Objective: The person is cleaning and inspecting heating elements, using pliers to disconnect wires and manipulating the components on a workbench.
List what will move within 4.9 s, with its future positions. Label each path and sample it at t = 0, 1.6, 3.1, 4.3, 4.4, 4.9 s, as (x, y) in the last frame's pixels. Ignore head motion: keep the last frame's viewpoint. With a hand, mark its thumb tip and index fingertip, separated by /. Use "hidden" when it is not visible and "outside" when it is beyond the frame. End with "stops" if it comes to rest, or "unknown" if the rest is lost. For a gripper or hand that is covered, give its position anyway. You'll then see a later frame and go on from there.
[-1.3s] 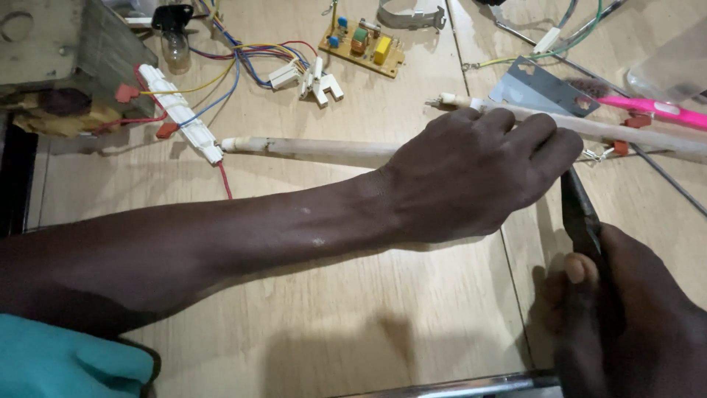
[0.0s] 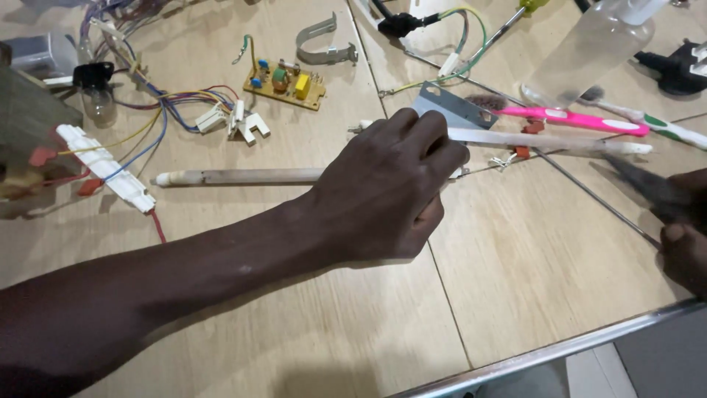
black-handled long-nose pliers: (666, 197) hidden outside stops
brownish tubular heating element: (310, 176) (305, 162) stops
whitish tubular heating element: (505, 138) (422, 146) (489, 123) (399, 248) (395, 252) (390, 255)
left hand: (429, 195)/(445, 170) (488, 339)/(494, 336) (448, 234)/(464, 223) (482, 210)/(503, 226) (498, 198)/(505, 225) (500, 208)/(503, 235)
right hand: (670, 233)/(674, 186) (488, 140)/(468, 128) (552, 182)/(568, 154) (581, 133)/(525, 151) (563, 152)/(523, 158) (566, 165)/(529, 165)

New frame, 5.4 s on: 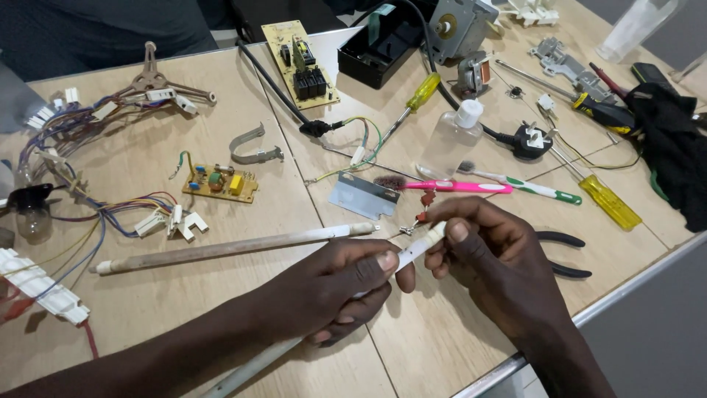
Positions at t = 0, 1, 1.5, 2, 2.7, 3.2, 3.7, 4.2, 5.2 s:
whitish tubular heating element: (326, 315) (310, 320) (321, 318) (319, 320) (323, 311) (331, 314) (327, 314) (324, 319) (302, 335)
left hand: (395, 257)/(407, 295) (410, 267)/(407, 284) (412, 288)/(403, 295) (411, 290)/(395, 298) (401, 279)/(407, 272) (410, 289)/(399, 289) (408, 288)/(388, 300) (414, 286)/(407, 328) (405, 258)/(392, 310)
right hand: (451, 225)/(424, 220) (448, 241)/(435, 246) (446, 254)/(438, 276) (442, 256)/(446, 287) (451, 260)/(425, 242) (444, 267)/(424, 264) (429, 273)/(421, 269) (429, 282)/(417, 271) (424, 268)/(421, 254)

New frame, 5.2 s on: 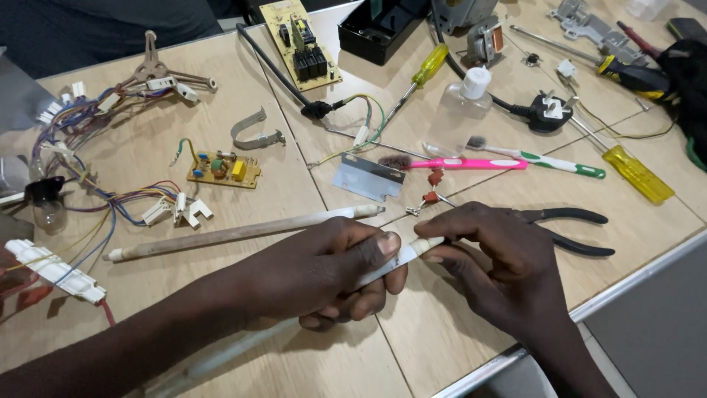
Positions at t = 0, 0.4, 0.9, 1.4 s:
whitish tubular heating element: (300, 318) (292, 322) (282, 321) (291, 311)
left hand: (403, 238)/(393, 292) (402, 245)/(387, 299) (399, 242)/(383, 293) (404, 258)/(387, 299)
right hand: (427, 249)/(423, 235) (431, 257)/(414, 242) (421, 254)/(406, 245) (418, 267)/(411, 256)

